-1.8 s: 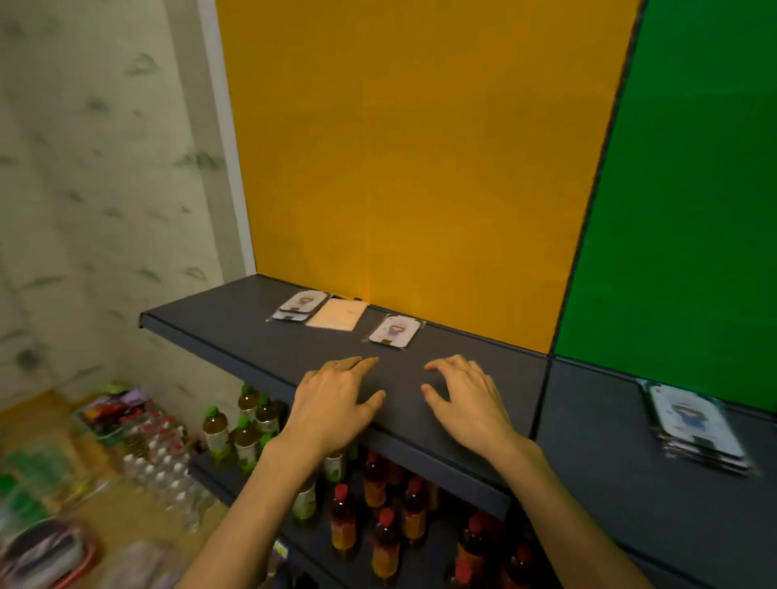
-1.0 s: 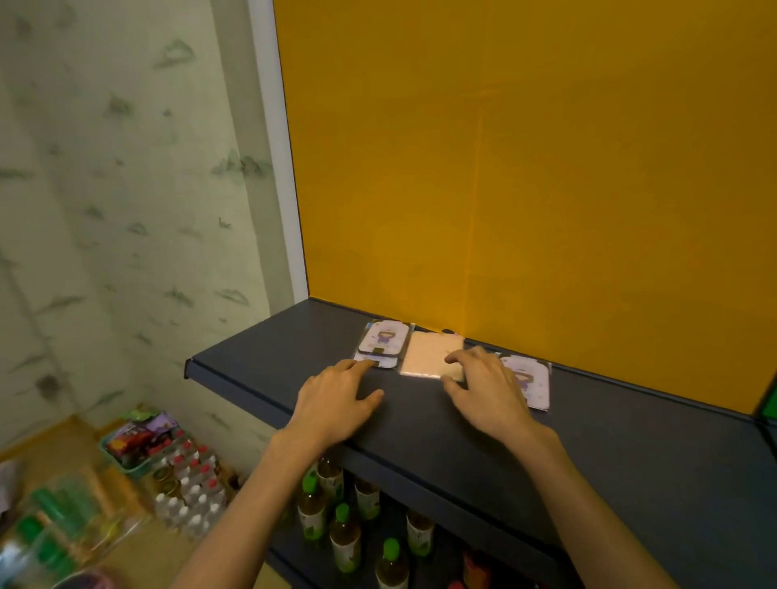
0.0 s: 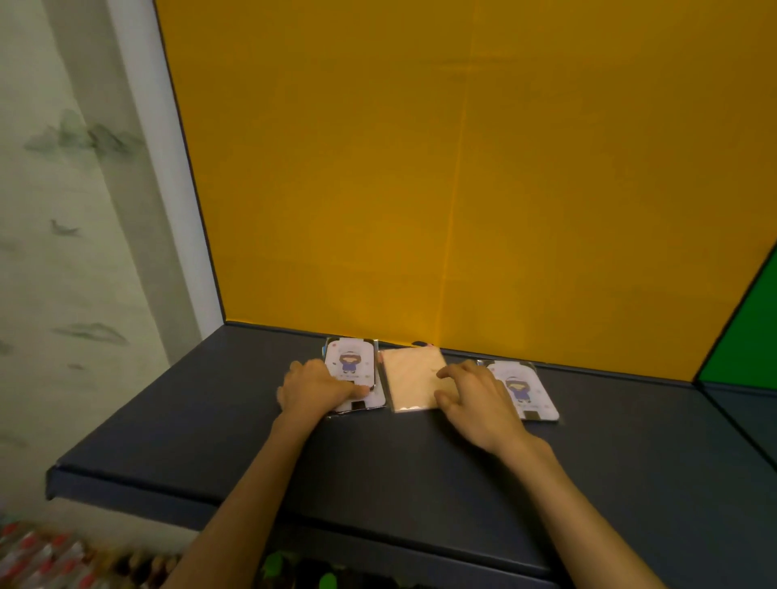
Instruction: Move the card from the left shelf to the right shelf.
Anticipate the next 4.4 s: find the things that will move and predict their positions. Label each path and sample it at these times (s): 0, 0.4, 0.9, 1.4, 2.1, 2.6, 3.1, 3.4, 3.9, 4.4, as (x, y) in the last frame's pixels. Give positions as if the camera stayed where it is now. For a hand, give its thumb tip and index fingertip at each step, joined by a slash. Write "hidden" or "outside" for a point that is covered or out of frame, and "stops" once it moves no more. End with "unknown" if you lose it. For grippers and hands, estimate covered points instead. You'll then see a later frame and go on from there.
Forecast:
cartoon girl card: (351, 366) (348, 363) (277, 355) (248, 360) (374, 363) (668, 472) outside outside outside outside
cartoon girl card with blue header: (361, 402) (361, 402) (349, 381) (327, 389) (460, 388) outside outside outside outside outside
left hand: (369, 386)/(327, 380) (364, 374)/(325, 380) (270, 372)/(268, 365) (243, 384)/(245, 369) (366, 393)/(369, 374) (671, 516)/(665, 486) outside outside outside outside
right hand: (436, 389)/(438, 369) (397, 387)/(400, 370) (339, 394)/(380, 378) (313, 423)/(355, 396) (478, 404)/(470, 396) outside outside outside outside outside

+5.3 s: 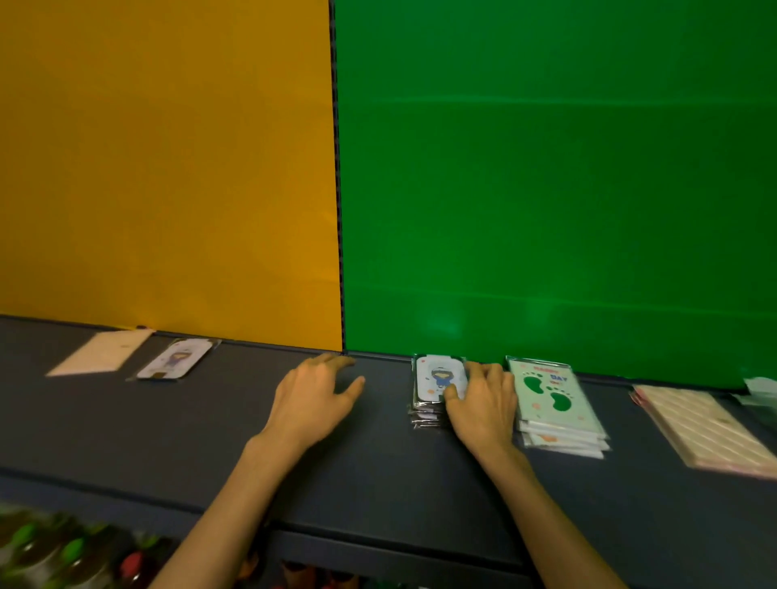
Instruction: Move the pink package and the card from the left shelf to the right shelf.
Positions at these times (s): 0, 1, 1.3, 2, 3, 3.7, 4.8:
cartoon girl card: (176, 358) (176, 358) (176, 358) (176, 358) (173, 358) (164, 359) (312, 500)
pink quilted package: (103, 351) (103, 351) (103, 351) (103, 351) (108, 358) (75, 354) (214, 405)
left hand: (364, 376)/(354, 354) (37, 451)/(47, 404) outside outside/(6, 366) (80, 373)/(73, 351) (41, 367)/(53, 356) (175, 429)/(195, 404)
right hand: (452, 382)/(468, 366) (135, 414)/(151, 392) (45, 427)/(70, 404) (98, 363)/(119, 348) (120, 367)/(190, 367) (122, 378)/(181, 365) (301, 545)/(307, 531)

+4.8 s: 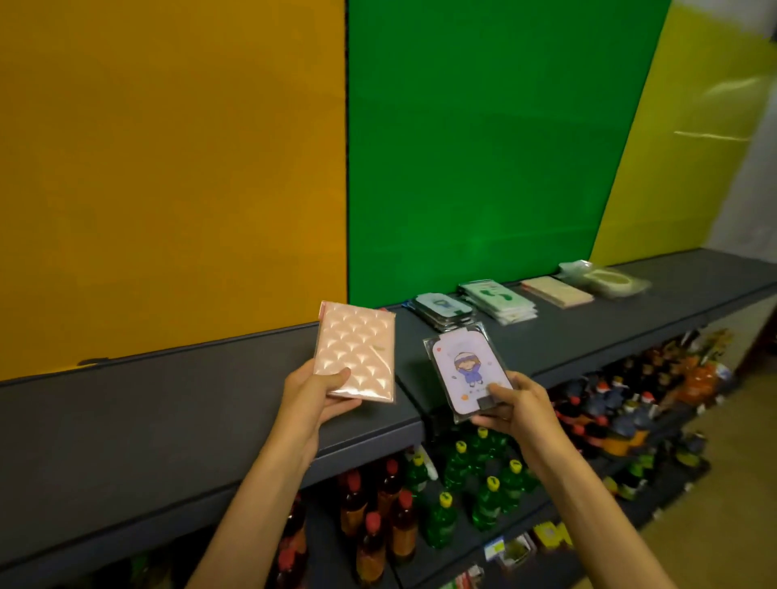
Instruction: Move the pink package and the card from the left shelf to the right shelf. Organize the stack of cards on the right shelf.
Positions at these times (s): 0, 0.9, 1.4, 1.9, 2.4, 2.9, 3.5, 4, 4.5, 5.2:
cartoon girl card: (469, 370) (505, 321) (448, 289) (447, 298) (447, 298) (447, 298) (447, 298) (447, 298) (447, 298) hidden
pink quilted package: (356, 352) (420, 310) (403, 287) (431, 273) (525, 265) (561, 281) (557, 288) stops
left hand: (349, 374)/(347, 355) (428, 325)/(415, 314) (411, 300)/(396, 291) (436, 286)/(430, 277) (528, 271)/(529, 267) (573, 281)/(565, 284) (568, 285)/(549, 287) (539, 283)/(511, 279) (454, 293)/(432, 284) (438, 305)/(430, 323)
right hand: (488, 386)/(484, 380) (524, 326)/(516, 325) (457, 292)/(460, 292) (471, 289)/(470, 285) (562, 273)/(555, 269) (596, 267)/(587, 264) (589, 271)/(579, 268) (550, 281)/(538, 276) (480, 292)/(472, 286) (451, 300)/(463, 314)

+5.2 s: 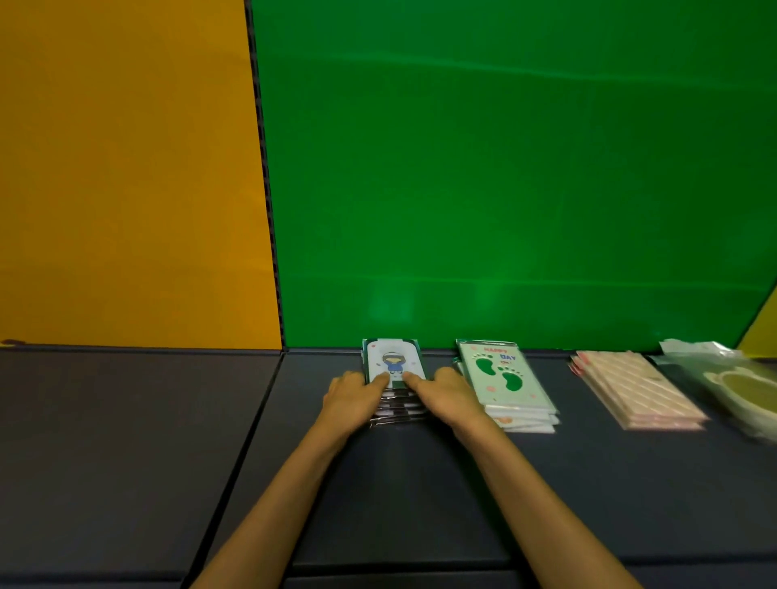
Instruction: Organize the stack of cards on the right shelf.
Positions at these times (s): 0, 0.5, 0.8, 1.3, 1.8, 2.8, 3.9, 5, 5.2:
stack of cartoon girl cards: (395, 376) (390, 366) (401, 346) (389, 351) (394, 354) (380, 363) (363, 377) (355, 369) (355, 369)
left hand: (387, 373)/(378, 392) (383, 380)/(371, 367) (378, 383)/(376, 340) (385, 366)/(362, 319) (385, 355)/(353, 316) (381, 351)/(361, 331) (353, 428)/(351, 375) (367, 373)/(366, 336) (416, 368)/(410, 339)
right hand: (402, 371)/(420, 396) (394, 383)/(414, 375) (401, 392)/(406, 349) (387, 374)/(403, 334) (396, 362)/(433, 311) (382, 348)/(385, 338) (373, 420)/(373, 361) (396, 377)/(402, 353) (444, 373)/(444, 353)

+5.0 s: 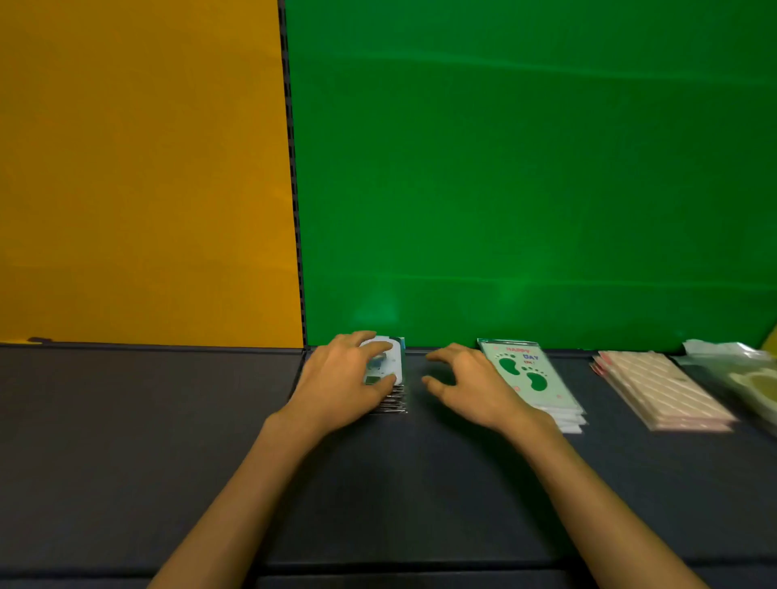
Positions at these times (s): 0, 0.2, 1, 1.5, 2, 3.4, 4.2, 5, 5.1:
stack of footprint cards: (532, 381) (532, 381) (569, 380) (551, 378) (544, 342) (535, 364) (532, 382) (520, 379) (519, 378)
left hand: (395, 371)/(391, 335) (444, 367)/(435, 338) (521, 381)/(492, 398) (513, 385)/(500, 389) (504, 380)/(490, 339) (523, 375)/(496, 362) (520, 435)/(495, 390) (505, 425)/(493, 380) (504, 426)/(494, 381)
right hand: (422, 376)/(426, 352) (470, 372)/(469, 352) (554, 381)/(563, 384) (540, 385)/(549, 387) (538, 378)/(544, 334) (538, 364)/(526, 353) (539, 411)/(532, 393) (546, 432)/(524, 389) (543, 432)/(525, 390)

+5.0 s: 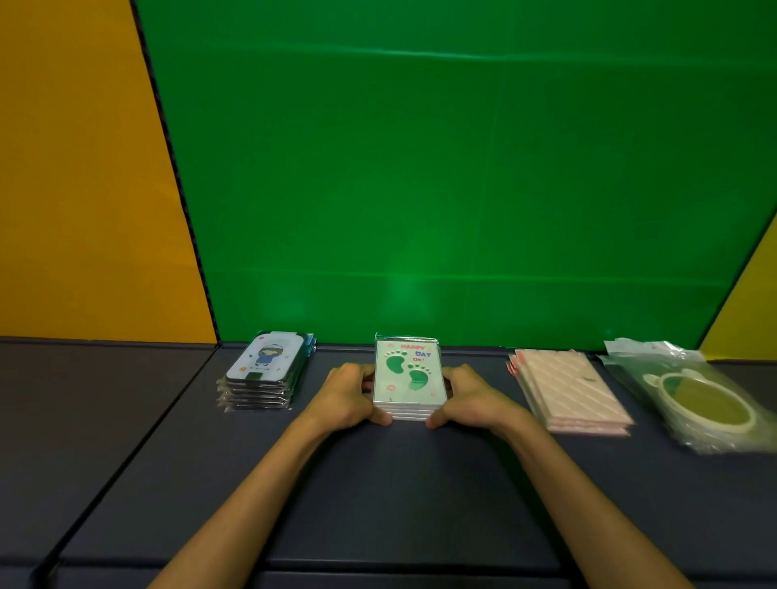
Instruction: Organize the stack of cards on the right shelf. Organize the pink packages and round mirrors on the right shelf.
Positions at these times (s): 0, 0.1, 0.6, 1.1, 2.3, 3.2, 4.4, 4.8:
stack of footprint cards: (408, 378) (408, 377) (408, 377) (426, 380) stops
stack of pink quilted packages: (569, 392) (569, 392) (569, 392) (569, 392) (586, 392) (572, 384) (578, 360) (573, 359)
left hand: (388, 425)/(390, 378) (388, 426)/(390, 379) (393, 417)/(393, 381) (440, 367)/(434, 345) (559, 395)/(538, 407) (548, 391)/(539, 386) (573, 380)/(532, 334) (562, 376)/(530, 335)
right hand: (424, 432)/(425, 388) (424, 432)/(425, 389) (424, 433)/(425, 396) (471, 377)/(476, 359) (593, 394)/(598, 394) (585, 403)/(582, 379) (579, 377)/(586, 349) (573, 373)/(579, 349)

